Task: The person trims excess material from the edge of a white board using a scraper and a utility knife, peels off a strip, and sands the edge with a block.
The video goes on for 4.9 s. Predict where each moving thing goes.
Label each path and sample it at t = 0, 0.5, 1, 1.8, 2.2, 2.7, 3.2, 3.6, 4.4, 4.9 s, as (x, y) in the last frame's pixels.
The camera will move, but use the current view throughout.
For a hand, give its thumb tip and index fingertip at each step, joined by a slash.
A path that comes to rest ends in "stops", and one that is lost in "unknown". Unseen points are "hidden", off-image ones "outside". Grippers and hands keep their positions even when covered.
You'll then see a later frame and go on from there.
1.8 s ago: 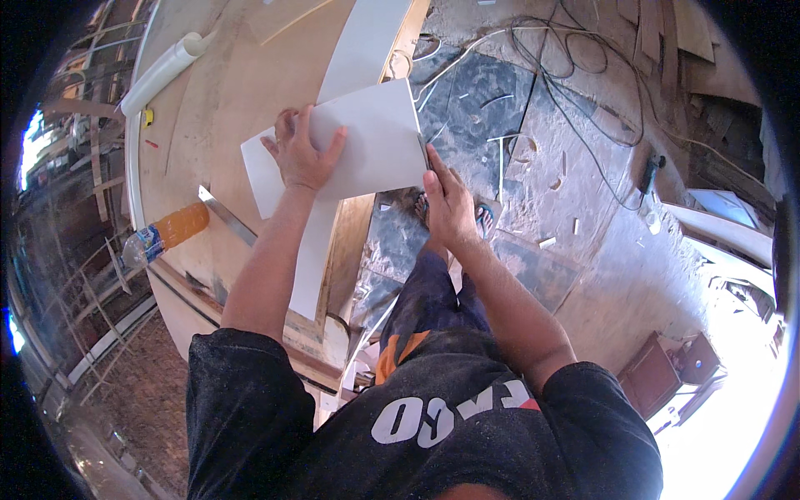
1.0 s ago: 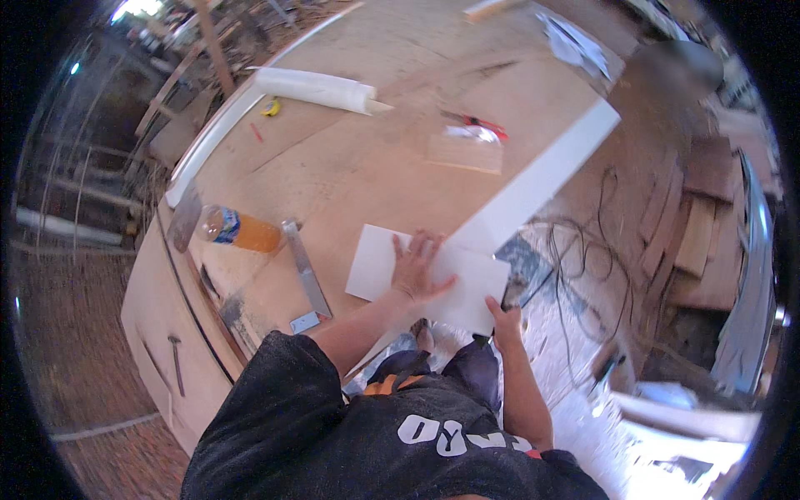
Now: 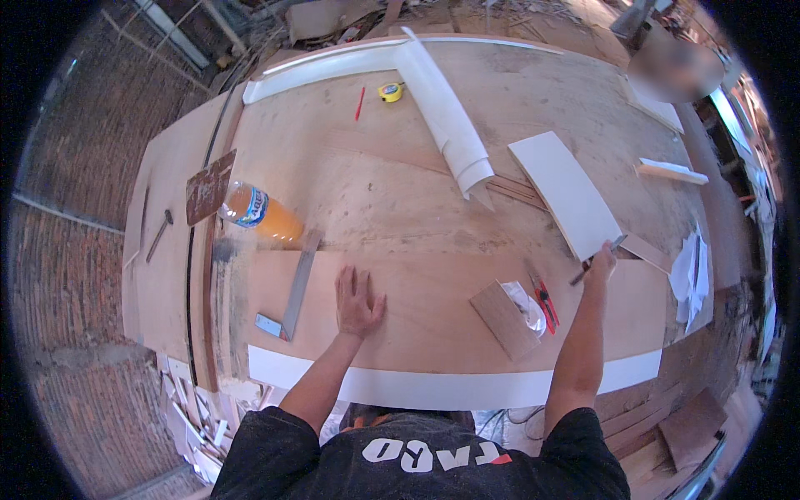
dark metal scraper blade: (595, 260) (524, 218) (528, 223) (536, 232) stops
curled white laminate sheet: (440, 106) (440, 106) (447, 103) outside outside outside (605, 499) (625, 486) (728, 374) (752, 309)
left hand: (383, 297)/(366, 272) (384, 300)/(367, 274) (390, 301)/(372, 273) (392, 293)/(371, 264) (488, 429)/(503, 418) (520, 430)/(525, 419) (545, 388)/(542, 375) (653, 383)/(649, 373) (678, 331)/(673, 324) (716, 293)/(713, 287)
right hand: (606, 237)/(601, 241) (511, 217)/(533, 191) (452, 137)/(473, 105) outside outside outside outside outside (708, 400)/(715, 401) (739, 339)/(744, 337)

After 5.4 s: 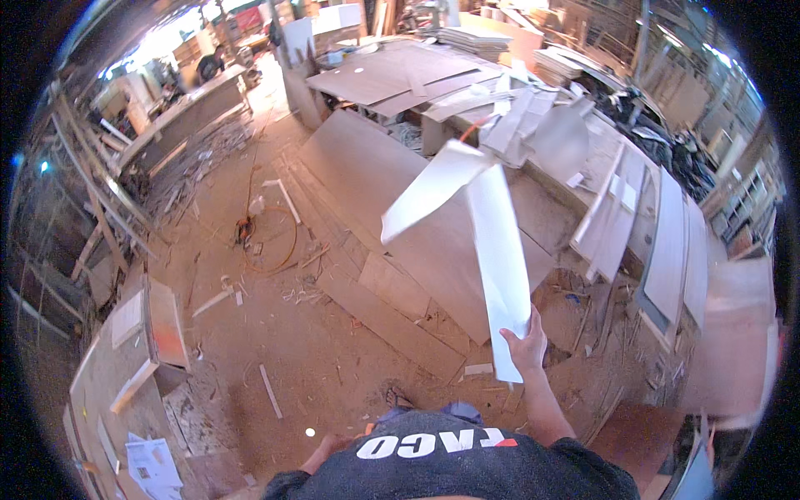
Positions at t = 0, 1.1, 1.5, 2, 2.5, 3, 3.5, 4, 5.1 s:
stack of printed papers: (152, 466) (152, 466) (152, 466) (152, 466) (152, 466) (155, 477) (165, 472) (102, 442) (149, 470)
left hand: (351, 442)/(349, 440) (427, 436)/(431, 441) (443, 486)/(445, 486) outside outside outside outside outside outside
right hand: (503, 337)/(529, 309) (386, 363)/(374, 367) (322, 467)/(313, 464) (302, 413)/(301, 409) (181, 478)/(178, 475) (158, 462)/(135, 447) (151, 450)/(146, 440) (86, 408)/(88, 398) (191, 456)/(194, 449)

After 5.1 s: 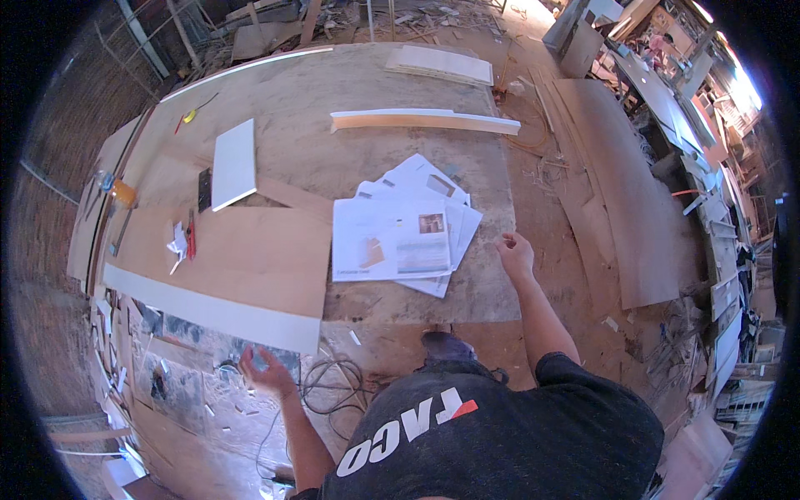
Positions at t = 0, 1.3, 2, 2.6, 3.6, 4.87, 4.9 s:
long wooden strip with white laminate: (425, 120) (306, 201) (164, 277) (157, 278) (188, 294) (162, 291) (158, 289)
wooden sanding block: hidden hidden (185, 241) (185, 241) (181, 230) (114, 337) (114, 336)
left hand: (258, 349)/(248, 346) (382, 470)/(380, 472) (306, 458)/(312, 457) (189, 431)/(188, 436) (150, 292)/(155, 279) (143, 288)/(147, 270) (140, 289)/(145, 270)
right hand: (497, 244)/(503, 237) (410, 216)/(423, 210) (212, 277)/(216, 267) (188, 273)/(191, 256) (176, 242)/(186, 234) (112, 348)/(120, 322) (112, 347)/(120, 322)

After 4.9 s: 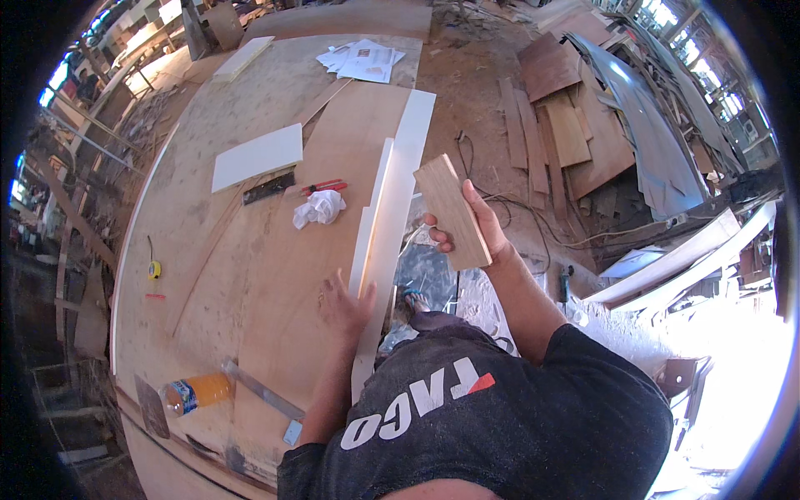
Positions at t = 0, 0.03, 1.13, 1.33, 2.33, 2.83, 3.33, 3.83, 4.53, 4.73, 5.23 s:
long wooden strip with white laminate: (372, 222) (371, 223) (370, 227) (370, 225) (372, 235) (371, 233) (372, 235) (367, 237) (361, 236) (364, 244) (365, 248)
wooden sanding block: (452, 212) (450, 212) (369, 259) (370, 247) (387, 197) (387, 178) (381, 223) (429, 122) (383, 263) (377, 268) (376, 272)
left hand: (364, 284)/(338, 272) (367, 279)/(339, 268) (363, 291)/(341, 288) (364, 298)/(346, 298) (363, 304)/(348, 297) (362, 301)/(347, 298) (361, 308)/(348, 303) (360, 310)/(344, 306) (351, 212)/(345, 196) (368, 226)/(376, 201) unknown
right hand: (469, 181)/(427, 199) (467, 182)/(427, 201) (359, 277)/(352, 243) (364, 264)/(353, 233) (380, 210)/(373, 190) (379, 192)/(373, 167) (382, 227)/(371, 217) (409, 122)/(420, 99) (382, 279)/(374, 243) (378, 285)/(367, 253) (374, 293)/(364, 259)

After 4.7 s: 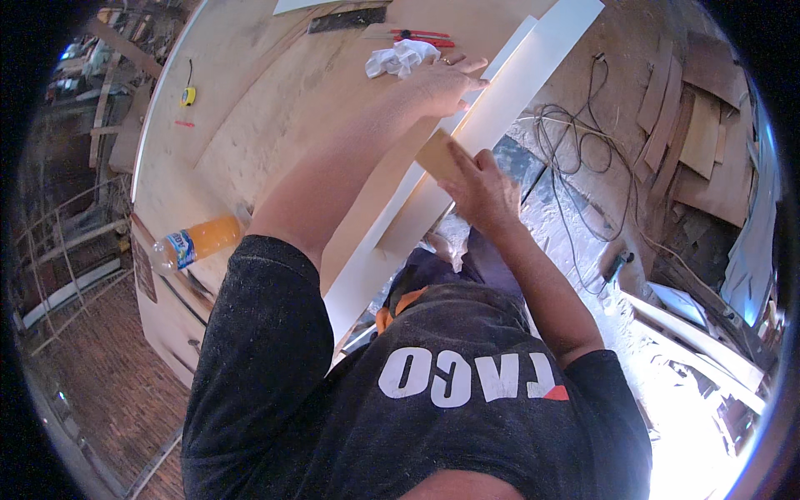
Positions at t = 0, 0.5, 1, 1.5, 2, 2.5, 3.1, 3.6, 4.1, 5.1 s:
long wooden strip with white laminate: (450, 127) (448, 132) (447, 137) (446, 141) (438, 146) (445, 135) (460, 116) (456, 104) (456, 138) (456, 146)
wooden sanding block: (452, 166) (450, 170) (434, 178) (397, 228) (380, 221) (379, 225) (473, 203) (560, 140) (534, 170) (505, 117)
right hand: (444, 185)/(448, 142) (436, 192)/(442, 148) (426, 193)/(426, 157) (402, 238)/(382, 209) (376, 237)/(361, 208) (383, 240)/(366, 204) (469, 234)/(463, 177) (555, 129)/(552, 109) (535, 165)/(513, 155) (514, 130)/(495, 90)

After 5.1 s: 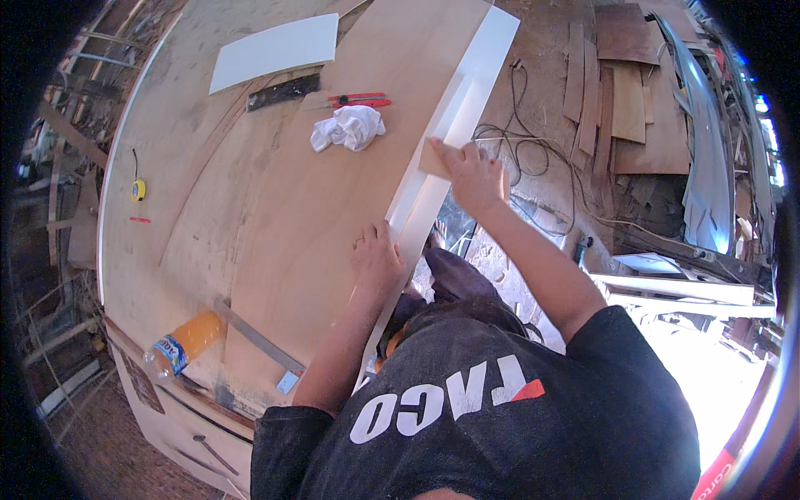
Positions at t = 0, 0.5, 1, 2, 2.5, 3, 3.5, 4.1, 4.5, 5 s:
long wooden strip with white laminate: (410, 200) (411, 188) (411, 190) (414, 184) (411, 194) (411, 194) (411, 194) (411, 194) (401, 189) (402, 186)
wooden sanding block: (450, 162) (499, 84) (450, 148) (480, 95) (478, 49) (422, 97) (410, 125) (449, 55) (434, 126) (425, 141)
left hand: (393, 247)/(380, 222) (390, 252)/(378, 226) (389, 253)/(377, 228) (390, 250)/(378, 222) (410, 246)/(367, 209) (456, 205)/(446, 209) (447, 180)/(436, 172) (461, 127)/(462, 145) (450, 127)/(466, 130) (449, 116)/(454, 115)
right hand: (460, 172)/(436, 138) (504, 93)/(492, 64) (456, 158)/(436, 128) (487, 103)/(470, 74) (478, 24)/(447, 50) (397, 54)/(380, 105) (402, 67)/(366, 119) (456, 73)/(406, 83) (455, 134)/(410, 143) (446, 145)/(405, 160)

